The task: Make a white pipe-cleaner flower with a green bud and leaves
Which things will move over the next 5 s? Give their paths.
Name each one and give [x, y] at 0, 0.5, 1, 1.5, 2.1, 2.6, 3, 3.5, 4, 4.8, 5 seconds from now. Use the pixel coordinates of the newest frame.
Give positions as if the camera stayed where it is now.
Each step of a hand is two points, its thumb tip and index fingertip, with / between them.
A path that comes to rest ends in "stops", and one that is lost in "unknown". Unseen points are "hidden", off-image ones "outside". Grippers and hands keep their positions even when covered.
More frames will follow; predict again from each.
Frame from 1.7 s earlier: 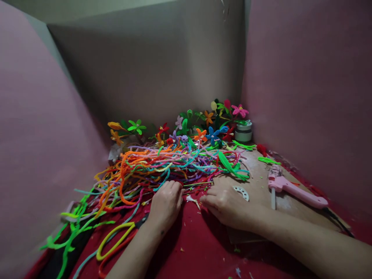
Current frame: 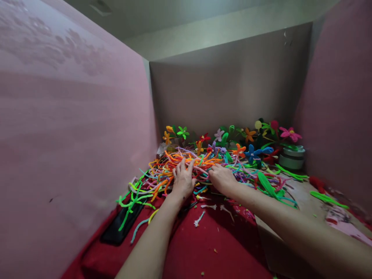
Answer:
orange pipe cleaner: hidden hidden hidden hidden hidden hidden hidden hidden [173, 164] [173, 157] [197, 163]
pale pink pipe cleaners: hidden [205, 174] [225, 165] [288, 132] [340, 131] [230, 179] [229, 191] [226, 155] hidden hidden hidden
left hand: [195, 179]/[194, 161] [193, 179]/[192, 161] [193, 179]/[193, 162] [194, 176]/[192, 162] [216, 180]/[221, 180] [236, 186]/[239, 186] [223, 174]/[231, 177] [182, 161]/[181, 156] [169, 158]/[170, 159] [170, 154]/[168, 157] [192, 156]/[192, 159]
right hand: [212, 176]/[211, 178] [214, 178]/[212, 178] [233, 169]/[228, 171] [277, 137]/[273, 142] [321, 136]/[319, 144] [231, 188]/[233, 196] [230, 198]/[227, 205] [232, 169]/[236, 179] [191, 172]/[190, 156] [202, 172]/[198, 158] unknown

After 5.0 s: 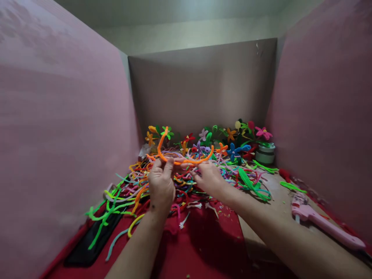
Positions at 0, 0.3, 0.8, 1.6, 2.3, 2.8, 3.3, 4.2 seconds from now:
orange pipe cleaner: [179, 164] [209, 174] [206, 185] [219, 180] [220, 178] [234, 173] [260, 195] [265, 191]
left hand: [174, 157]/[175, 159] [204, 173]/[203, 172] [200, 172]/[197, 174] [185, 165]/[188, 167] [190, 167]/[189, 167] [198, 171]/[195, 168] [214, 183]/[211, 180] [217, 183]/[213, 193]

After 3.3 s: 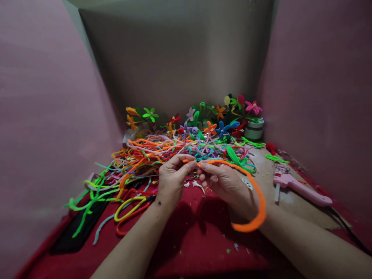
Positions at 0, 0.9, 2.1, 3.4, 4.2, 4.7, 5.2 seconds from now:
orange pipe cleaner: [241, 170] [246, 165] [242, 184] [250, 171] [255, 182] [255, 185] [252, 187]
scissors with red and yellow handles: [138, 208] [138, 208] hidden [173, 194] [175, 192] stops
left hand: [195, 163]/[193, 160] [199, 162]/[194, 173] [129, 190]/[131, 192] [158, 203]/[160, 205] [161, 203]/[163, 205] [164, 204]/[167, 207] [163, 205]/[168, 206]
right hand: [202, 165]/[199, 168] [200, 172]/[201, 174] [197, 179]/[198, 180] [198, 174]/[202, 178] [200, 181]/[203, 177] stops

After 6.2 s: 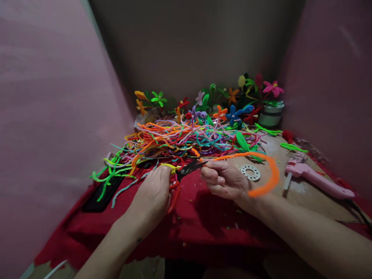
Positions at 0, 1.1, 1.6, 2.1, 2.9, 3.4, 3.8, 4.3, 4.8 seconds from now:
orange pipe cleaner: [260, 156] [245, 150] [237, 148] [238, 138] [243, 147] [241, 157] [245, 160] [244, 159] [238, 160]
scissors with red and yellow handles: [178, 174] [179, 177] [179, 177] [172, 173] [180, 180] [180, 179] [182, 179] [182, 179] [169, 175]
left hand: [166, 184]/[172, 182] [165, 181]/[169, 183] [165, 182]/[170, 185] [161, 179]/[166, 183] [165, 187]/[171, 190] [166, 186]/[170, 190] [168, 187]/[172, 191] [168, 189]/[172, 192] [164, 183]/[163, 180]
right hand: [203, 165]/[215, 171] [203, 174]/[210, 173] [201, 172]/[212, 174] [201, 167]/[218, 173] [202, 172]/[216, 177] [199, 171]/[215, 179] [199, 171]/[215, 179] [198, 170]/[214, 177] [200, 162]/[200, 165]

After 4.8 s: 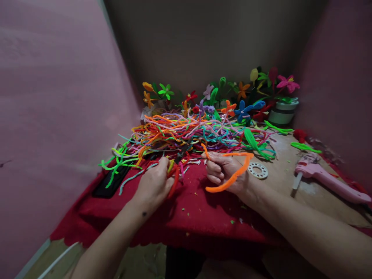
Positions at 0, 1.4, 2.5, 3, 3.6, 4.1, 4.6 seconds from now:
orange pipe cleaner: [247, 156] [248, 165] [215, 151] [224, 151] [228, 150] stops
scissors with red and yellow handles: [174, 167] [187, 145] [147, 146] [164, 155] [192, 170] [189, 167] [187, 169]
left hand: [170, 175]/[169, 172] [206, 152]/[195, 149] [167, 149]/[158, 148] [167, 170]/[160, 162] [181, 185]/[181, 183] [178, 181]/[180, 178] [174, 181]/[178, 178]
right hand: [207, 156]/[207, 159] [209, 151]/[208, 156] [211, 152]/[212, 145] [212, 151]/[214, 147] [215, 149]/[216, 147] [213, 153]/[216, 147] [213, 154]/[217, 149]

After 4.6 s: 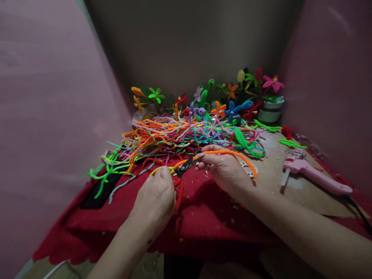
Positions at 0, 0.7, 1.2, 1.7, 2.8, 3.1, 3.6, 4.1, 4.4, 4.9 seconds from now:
orange pipe cleaner: [215, 152] [216, 153] [213, 154] [189, 168] [201, 158] [201, 157] [198, 160] [198, 161] [198, 160] [200, 156]
scissors with red and yellow handles: [178, 173] [178, 174] [176, 164] [170, 160] [173, 172] [174, 174] [174, 177] [174, 177] [175, 176] [174, 173]
left hand: [165, 187]/[169, 183] [168, 183]/[171, 183] [175, 176]/[171, 171] [182, 172]/[174, 174] unknown
right hand: [201, 157]/[206, 151] [200, 158]/[204, 152] [198, 157]/[200, 156] [189, 168]/[190, 171] [199, 157]/[203, 160] [200, 157]/[204, 162] [200, 161]/[204, 163] [201, 163]/[202, 164] [199, 162]/[200, 164] [199, 156]/[199, 157]

